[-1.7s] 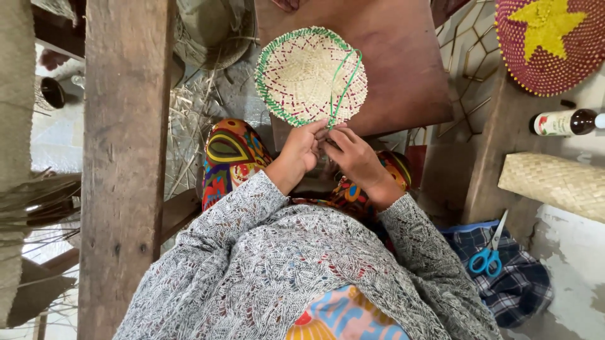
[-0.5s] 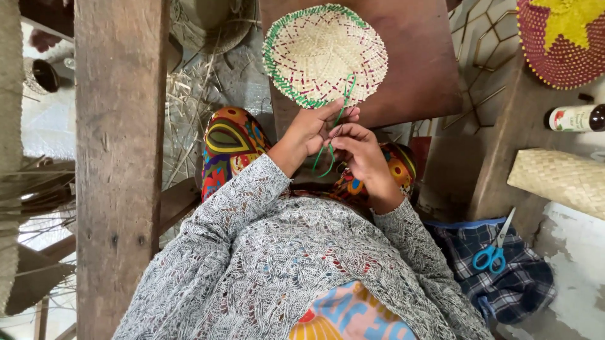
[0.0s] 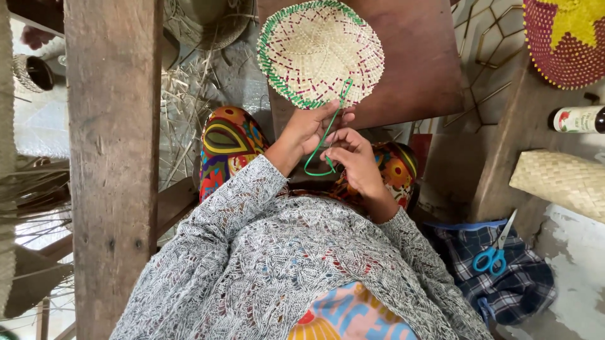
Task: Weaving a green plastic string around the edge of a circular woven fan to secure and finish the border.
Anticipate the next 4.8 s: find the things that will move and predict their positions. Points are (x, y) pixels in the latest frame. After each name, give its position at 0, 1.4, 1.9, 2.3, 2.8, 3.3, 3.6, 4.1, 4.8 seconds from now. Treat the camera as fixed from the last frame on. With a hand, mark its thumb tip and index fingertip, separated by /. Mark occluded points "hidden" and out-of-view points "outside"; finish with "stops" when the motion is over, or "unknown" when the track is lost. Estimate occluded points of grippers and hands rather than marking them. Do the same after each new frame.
green plastic string: (318, 147) (320, 146) (317, 146) (320, 144) (326, 139) (339, 145) (331, 134) (336, 146) (322, 136)
thin metal needle: (333, 144) (336, 136) (336, 137) (334, 131) hidden hidden hidden hidden (363, 96)
left hand: (341, 105)/(341, 105) (341, 108)/(343, 106) (343, 110)/(338, 103) (346, 108)/(339, 106) (340, 107)/(333, 104) (341, 106)/(333, 101) (340, 105)/(331, 98) (341, 113)/(333, 116) (332, 109)/(325, 103)
right hand: (325, 152)/(327, 139) (331, 144)/(332, 126) (334, 142)/(333, 127) (329, 138)/(332, 125) (344, 126)/(344, 124) (298, 182)/(308, 186) (363, 119)/(363, 118) (348, 106)/(351, 109) (367, 93)/(373, 91)

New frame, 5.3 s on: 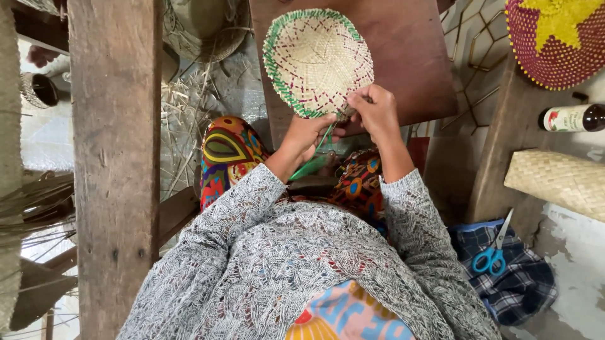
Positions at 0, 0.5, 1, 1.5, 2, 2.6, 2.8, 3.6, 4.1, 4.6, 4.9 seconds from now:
green plastic string: (320, 147) (319, 149) (356, 105) (324, 137) stops
thin metal needle: (347, 109) (345, 109) (422, 59) (342, 124) hidden hidden hidden hidden hidden hidden hidden
left hand: (337, 118)/(330, 112) (335, 122)/(330, 116) (334, 121)/(334, 126) (332, 112)/(324, 110) (334, 115)/(325, 111) (328, 120)/(320, 114) (326, 112)/(319, 107) (328, 109)/(320, 107) (327, 109)/(320, 107) (329, 113)/(320, 109) (324, 119)/(315, 116)
right hand: (351, 96)/(352, 98) (348, 104)/(356, 103) (408, 70)/(405, 66) (345, 132)/(345, 134) (340, 127)/(342, 134) (340, 130)/(339, 136) (335, 131)/(339, 138) (339, 132)/(340, 141) (339, 131)/(339, 140) (337, 131)/(331, 142) (337, 133)/(334, 142)

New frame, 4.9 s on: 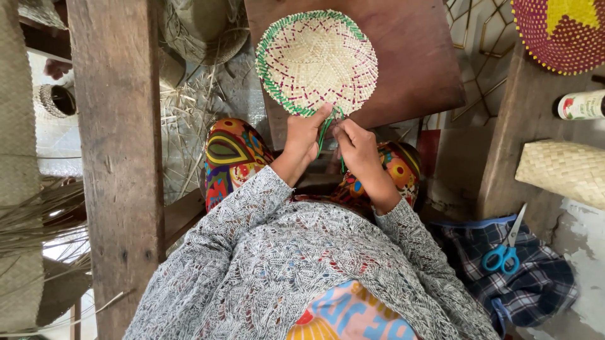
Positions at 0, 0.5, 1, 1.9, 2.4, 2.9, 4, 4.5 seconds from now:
round woven straw fan: (317, 63) (321, 65) (324, 61) (330, 66) (339, 67) (335, 75) (330, 75) (322, 67)
green plastic string: (323, 131) (326, 133) (326, 133) (326, 136) (325, 140) (366, 94) (363, 93) (362, 74)
thin metal needle: hidden hidden hidden hidden (349, 116) (394, 49) (400, 36) hidden
left hand: (326, 115)/(317, 112) (333, 110)/(326, 110) (327, 99)/(325, 108) (341, 119)/(332, 113) (345, 120)/(338, 115) (337, 124)/(337, 126) (336, 135)/(337, 135) (320, 119)/(322, 128)
right hand: (337, 129)/(333, 139) (345, 131)/(347, 134) (341, 130)/(341, 126) (320, 143)/(322, 148) (356, 117)/(359, 114) (406, 51)/(407, 62) (403, 41)/(405, 47) (446, 27)/(421, 49)

